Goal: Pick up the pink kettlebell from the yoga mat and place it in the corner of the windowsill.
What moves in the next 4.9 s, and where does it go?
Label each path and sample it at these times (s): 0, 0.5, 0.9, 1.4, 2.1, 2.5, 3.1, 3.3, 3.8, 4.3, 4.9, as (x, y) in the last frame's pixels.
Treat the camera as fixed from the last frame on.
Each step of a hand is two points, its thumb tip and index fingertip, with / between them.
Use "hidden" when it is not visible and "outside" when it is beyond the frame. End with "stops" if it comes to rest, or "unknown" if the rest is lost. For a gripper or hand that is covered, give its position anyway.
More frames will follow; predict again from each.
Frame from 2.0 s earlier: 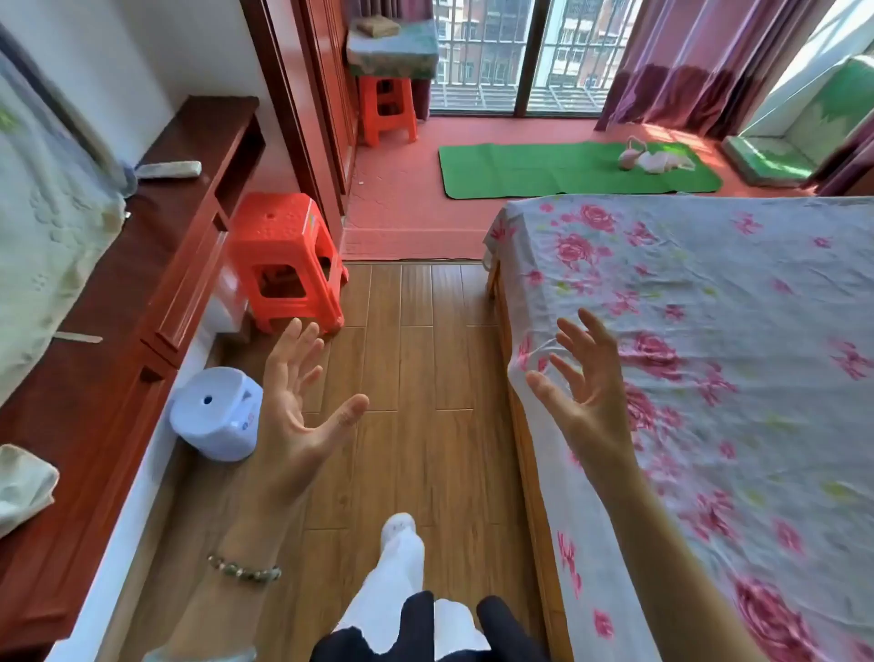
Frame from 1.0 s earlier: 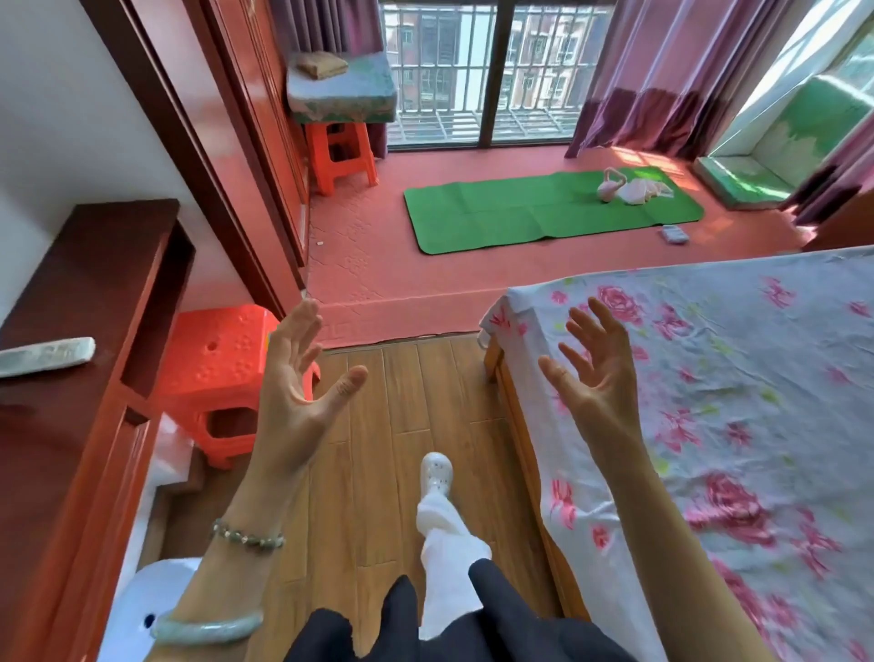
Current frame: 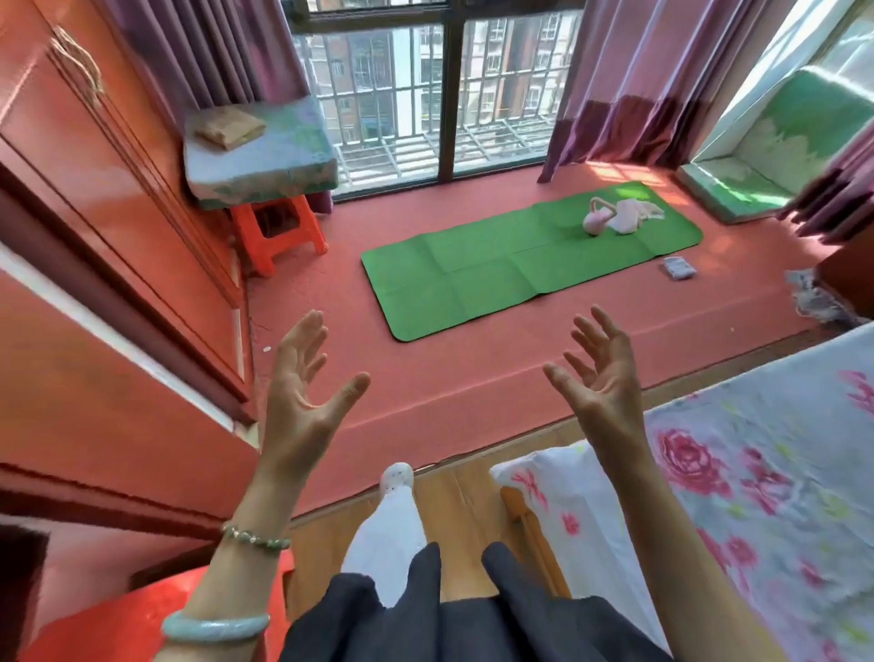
left hand: (374, 375)/(325, 311) (421, 179)/(408, 138) (489, 127)/(482, 97) (636, 66)/(623, 48) (708, 37)/(696, 23) (742, 9)/outside (735, 18)/(725, 1) (744, 21)/(731, 6) (733, 31)/(717, 21) (659, 113)/(651, 109) (604, 202)/(603, 194)
right hand: (543, 368)/(586, 305) (535, 209)/(580, 172) (585, 167)/(627, 140) (719, 92)/(761, 68) (769, 64)/(801, 50) (793, 31)/(825, 14) (787, 26)/(803, 8) (795, 21)/(807, 2) (781, 28)/(784, 14) (700, 103)/(695, 98) (618, 201)/(613, 200)

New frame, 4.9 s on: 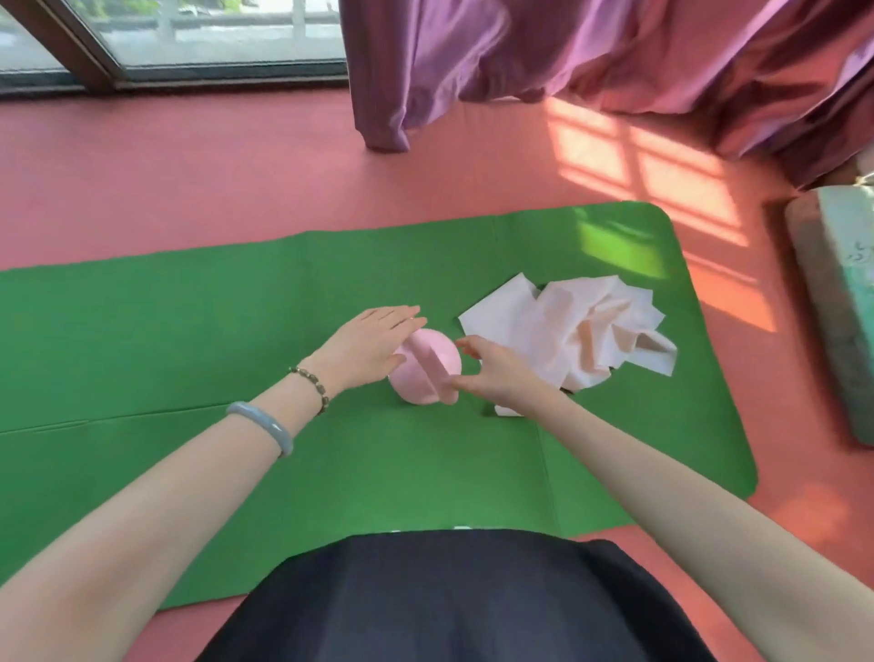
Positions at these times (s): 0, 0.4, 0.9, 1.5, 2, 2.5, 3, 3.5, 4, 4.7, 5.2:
pink kettlebell: (426, 366) (422, 366) (462, 363) hidden hidden hidden hidden outside outside outside outside
left hand: (407, 353)/(423, 311) (412, 342)/(414, 336) (453, 340)/(439, 323) unknown
right hand: (443, 380)/(456, 344) (427, 389)/(440, 384) (514, 369)/(509, 361) unknown

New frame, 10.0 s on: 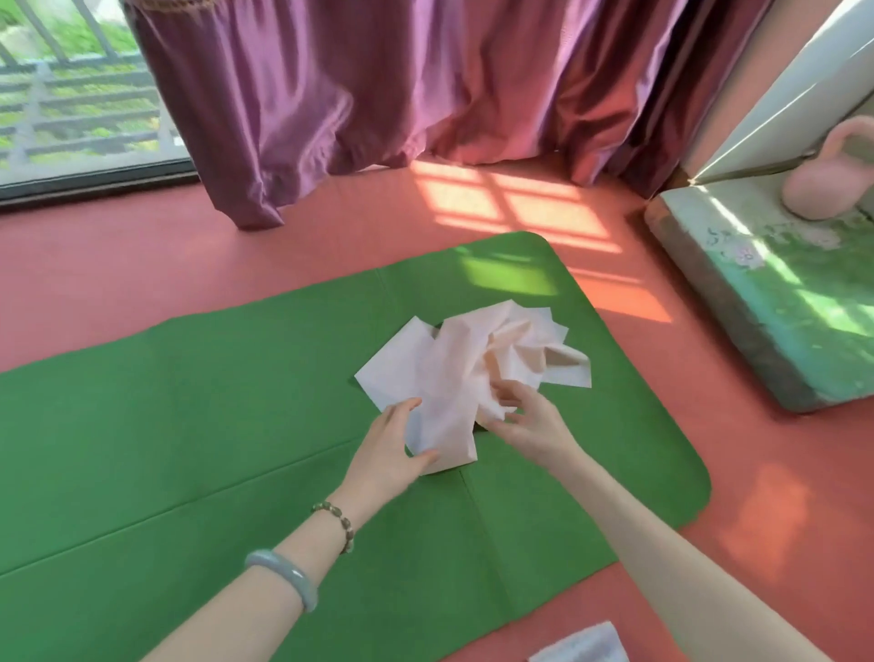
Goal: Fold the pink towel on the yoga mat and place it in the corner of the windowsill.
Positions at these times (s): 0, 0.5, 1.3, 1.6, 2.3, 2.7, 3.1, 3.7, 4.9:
pale pink towel: (467, 371) (467, 366) (420, 290) (430, 301) (433, 291) (467, 81) outside (482, 86) (492, 321)
left hand: (443, 447)/(419, 394) (433, 438)/(426, 411) (383, 195)/(375, 147) (326, 198)/(324, 205) (339, 165)/(334, 160) unknown
right hand: (482, 422)/(489, 385) (408, 414)/(417, 423) (386, 195)/(398, 190) (468, 205)/(459, 188) (461, 151)/(457, 120) unknown

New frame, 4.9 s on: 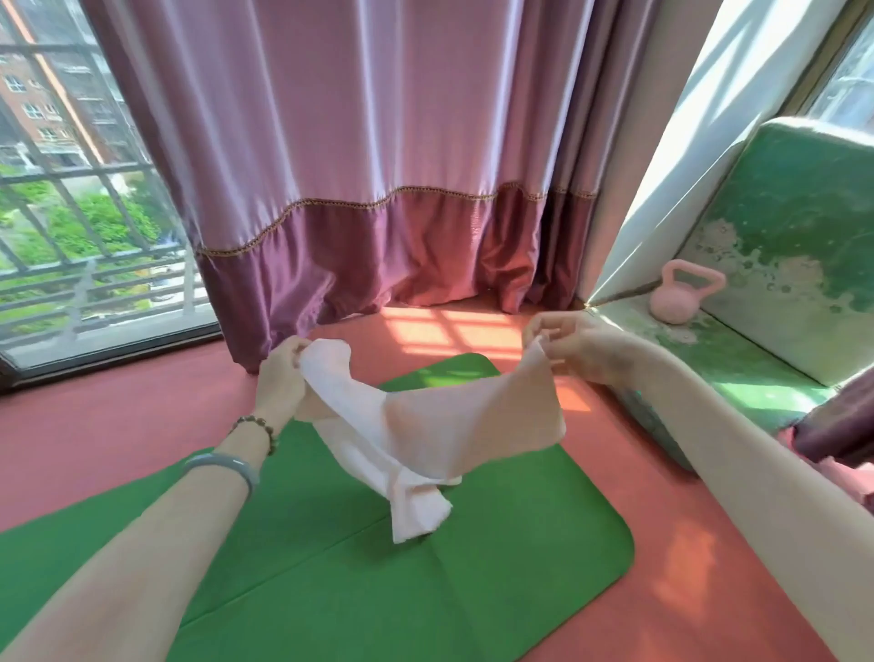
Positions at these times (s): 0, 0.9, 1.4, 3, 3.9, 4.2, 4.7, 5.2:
pale pink towel: (426, 426) (382, 340) (385, 293) (395, 362) (413, 412) (403, 434) (438, 417) (434, 374)
left hand: (302, 362)/(317, 352) (345, 217)/(336, 185) (453, 434)/(400, 365) (320, 336)/(305, 284) (398, 352)/(401, 364) (403, 384)/(413, 394) (355, 428)/(366, 403) (415, 396)/(471, 425)
right hand: (529, 358)/(528, 347) (369, 192)/(382, 188) (335, 91)/(342, 86) (387, 226)/(365, 222) (512, 432)/(460, 437) (448, 426)/(464, 333) (438, 377)/(453, 378) (435, 338)/(427, 348)

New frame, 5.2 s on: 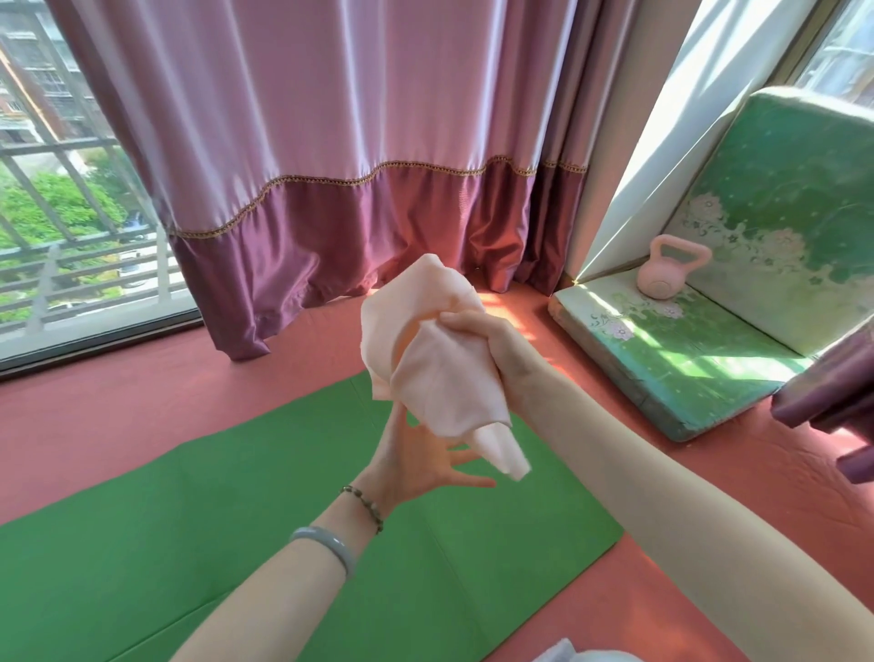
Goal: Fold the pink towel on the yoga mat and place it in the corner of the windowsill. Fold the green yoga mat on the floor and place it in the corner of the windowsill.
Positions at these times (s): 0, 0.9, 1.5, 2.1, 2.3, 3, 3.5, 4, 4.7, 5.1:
pale pink towel: (437, 358) (558, 231) outside outside outside (632, 269) (607, 290) (615, 280) (623, 289) (623, 289)
left hand: (415, 380)/(472, 407) (414, 211)/(418, 212) outside outside (859, 61)/(868, 56) (611, 268)/(611, 271) (579, 284)/(578, 299) (613, 300)/(592, 286) (848, 17)/(768, 24) outside
right hand: (437, 320)/(429, 330) (692, 209)/(671, 218) outside outside outside (658, 262)/(657, 267) (633, 284)/(636, 274) (648, 286)/(637, 271) outside outside

